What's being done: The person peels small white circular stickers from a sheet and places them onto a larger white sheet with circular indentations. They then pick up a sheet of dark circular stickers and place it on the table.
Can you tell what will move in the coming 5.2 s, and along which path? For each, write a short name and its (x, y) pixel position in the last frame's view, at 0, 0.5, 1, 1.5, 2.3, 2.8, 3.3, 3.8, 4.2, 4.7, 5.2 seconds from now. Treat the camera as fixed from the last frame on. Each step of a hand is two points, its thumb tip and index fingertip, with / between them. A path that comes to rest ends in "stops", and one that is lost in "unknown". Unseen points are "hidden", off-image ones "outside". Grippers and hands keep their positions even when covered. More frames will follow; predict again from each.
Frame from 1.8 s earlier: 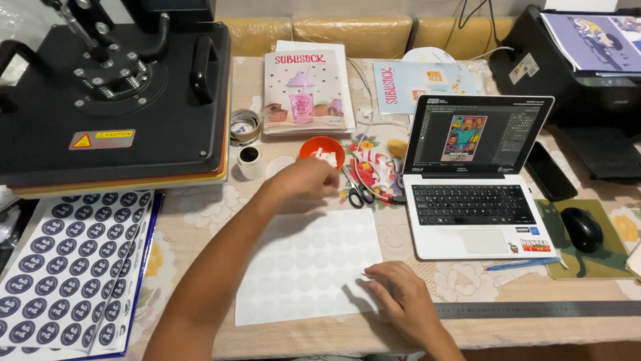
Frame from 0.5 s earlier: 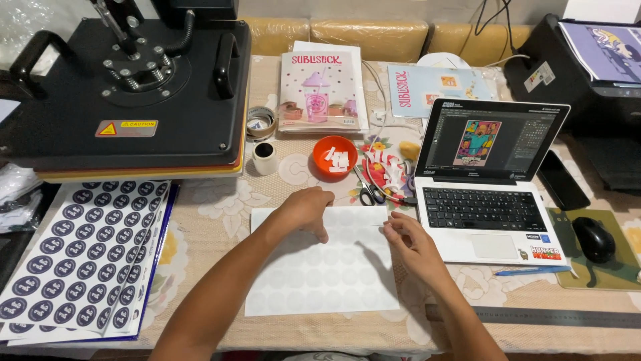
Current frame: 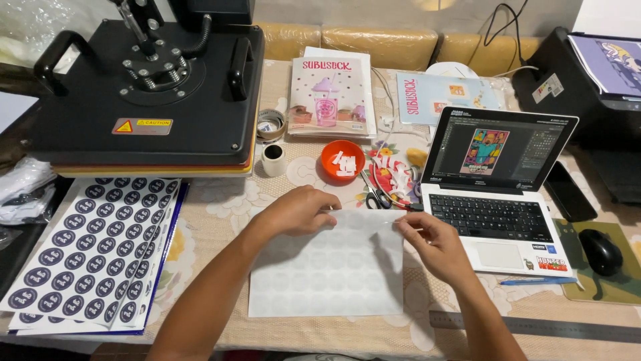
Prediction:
white sheet with faint circles: (327, 264) (334, 254) (338, 250) (340, 253) (346, 250) (344, 255) (344, 240) (341, 212) (337, 196) (330, 200) (323, 173)
left hand: (333, 222)/(335, 215) (352, 229)/(352, 226) (350, 222)/(352, 219) (358, 222)/(356, 219) (364, 226)/(360, 232) (367, 230)/(364, 237) (356, 222)/(347, 224) (324, 187)/(329, 193) (290, 176)/(296, 181) (270, 170)/(275, 175) (264, 142)/(266, 152)
right hand: (401, 226)/(397, 223) (381, 211)/(372, 205) (373, 213)/(366, 207) (376, 215)/(369, 212) (381, 221)/(363, 201) (377, 238)/(365, 210) (417, 225)/(408, 171) (428, 188)/(426, 169) (412, 200)/(411, 187) (378, 229)/(384, 192) (381, 234)/(382, 201)

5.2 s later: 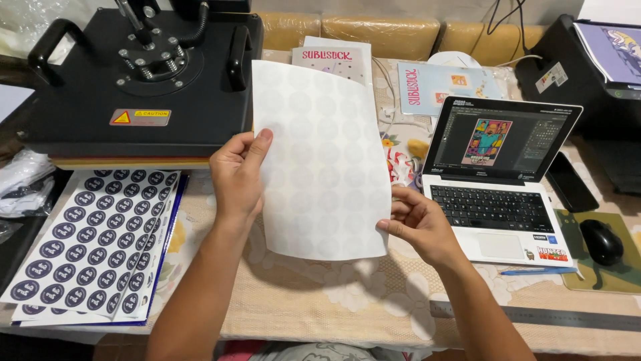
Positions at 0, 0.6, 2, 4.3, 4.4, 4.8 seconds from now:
white sheet with faint circles: (322, 163) (333, 167) (342, 202) outside stops
left hand: (263, 133)/(265, 143) (281, 135)/(283, 121) (298, 214)/(293, 218) outside (89, 286)/(71, 272) (140, 255)/(132, 252)
right hand: (381, 225)/(382, 192) (395, 215)/(396, 182) (389, 215)/(398, 190) (329, 246)/(322, 243) (329, 247)/(322, 244) (331, 251)/(325, 248)

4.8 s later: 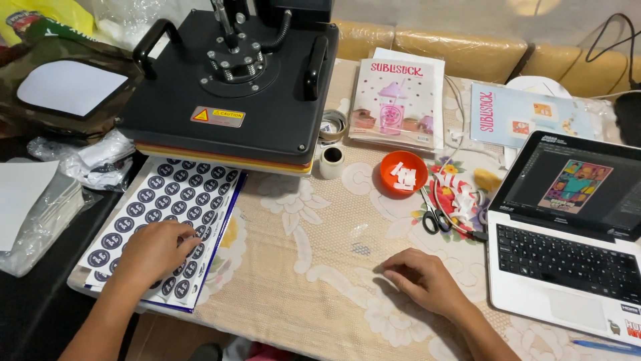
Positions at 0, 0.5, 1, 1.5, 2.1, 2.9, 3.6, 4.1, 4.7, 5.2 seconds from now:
sheet of dark circular stickers: (162, 223) (156, 220) (259, 259) (370, 279) (370, 285) (372, 274) stops
left hand: (203, 242)/(195, 237) (159, 229)/(159, 244) (277, 294)/(298, 273) (404, 314)/(391, 270) (342, 256)/(330, 228) (370, 179)/(368, 172) (380, 144)/(380, 149) (374, 148)/(373, 154) (380, 141)/(380, 147) (380, 138)/(383, 143)
right hand: (387, 273)/(380, 268) (387, 274)/(382, 271) (380, 292)/(370, 286) (417, 279)/(413, 274) (433, 220)/(434, 205) (381, 141)/(377, 134) (388, 135)/(385, 130) (389, 134)/(386, 129) (392, 133)/(388, 129) (392, 138)/(394, 136)

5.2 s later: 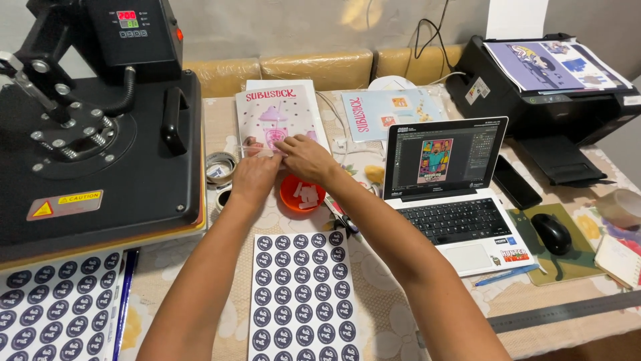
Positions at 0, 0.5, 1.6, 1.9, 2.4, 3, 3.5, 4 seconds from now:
pink Sublistick paper pack: (274, 123) (274, 123) (273, 122) (277, 116) (274, 114) (273, 105) (285, 81) (276, 84)
left hand: (272, 167)/(276, 170) (272, 169)/(275, 168) (273, 170)/(276, 161) (275, 161)/(277, 152) (273, 158)/(275, 148) (270, 139)/(271, 133) (266, 91)/(268, 88) (271, 111)/(272, 96)
right hand: (284, 164)/(286, 161) (284, 165)/(286, 160) (310, 165)/(310, 155) (317, 149)/(317, 142) (318, 141)/(322, 141) (317, 120)/(323, 122) (324, 86)/(322, 85) (317, 93)/(318, 94)

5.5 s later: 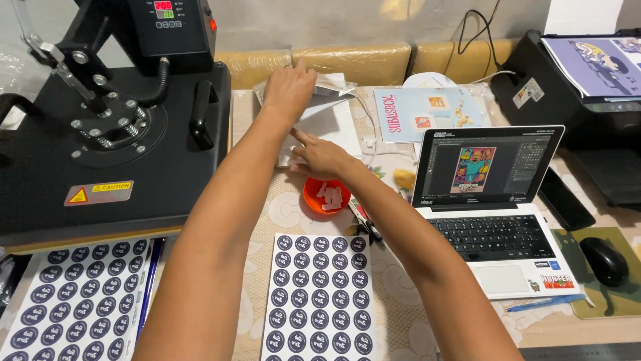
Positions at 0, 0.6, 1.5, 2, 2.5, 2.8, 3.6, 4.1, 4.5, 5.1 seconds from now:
pink Sublistick paper pack: (319, 88) (317, 107) (342, 107) (339, 122) stops
left hand: (299, 82)/(305, 83) (345, 116)/(346, 118) (353, 135)/(350, 121) (339, 154)/(339, 152) (342, 161)/(339, 154) (341, 161)/(342, 152) (345, 155)/(361, 141) (357, 152)/(366, 147) (355, 163)/(351, 163) (350, 166)/(348, 165)
right hand: (291, 166)/(299, 162) (360, 136)/(368, 121) (356, 133)/(357, 131) (361, 168)/(391, 156) (364, 168)/(367, 166) (361, 168)/(359, 167) (358, 169)/(356, 166) (355, 171)/(353, 165) (357, 173)/(358, 172) (359, 172)/(360, 170)

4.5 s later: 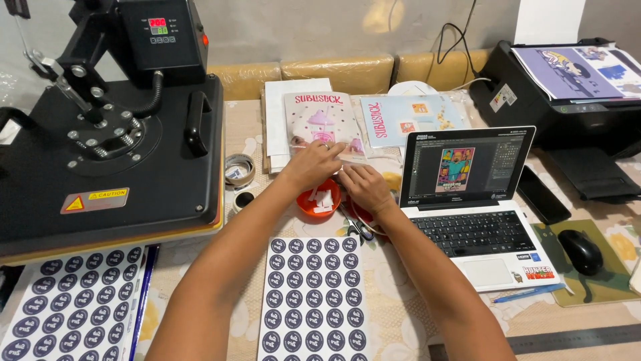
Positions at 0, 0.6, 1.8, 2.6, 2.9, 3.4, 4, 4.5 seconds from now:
left hand: (338, 166)/(335, 166) (334, 169)/(332, 168) (333, 171)/(330, 173) (333, 171)/(329, 175) (334, 174)/(328, 180) (326, 176)/(322, 180) (325, 180)/(320, 185) (325, 176)/(322, 179)
right hand: (340, 175)/(341, 174) (342, 174)/(344, 173) (351, 169)/(349, 167) (346, 174)/(344, 168) (348, 177)/(345, 165) (347, 180)/(346, 175) (349, 177)/(353, 162) (361, 214)/(347, 204)

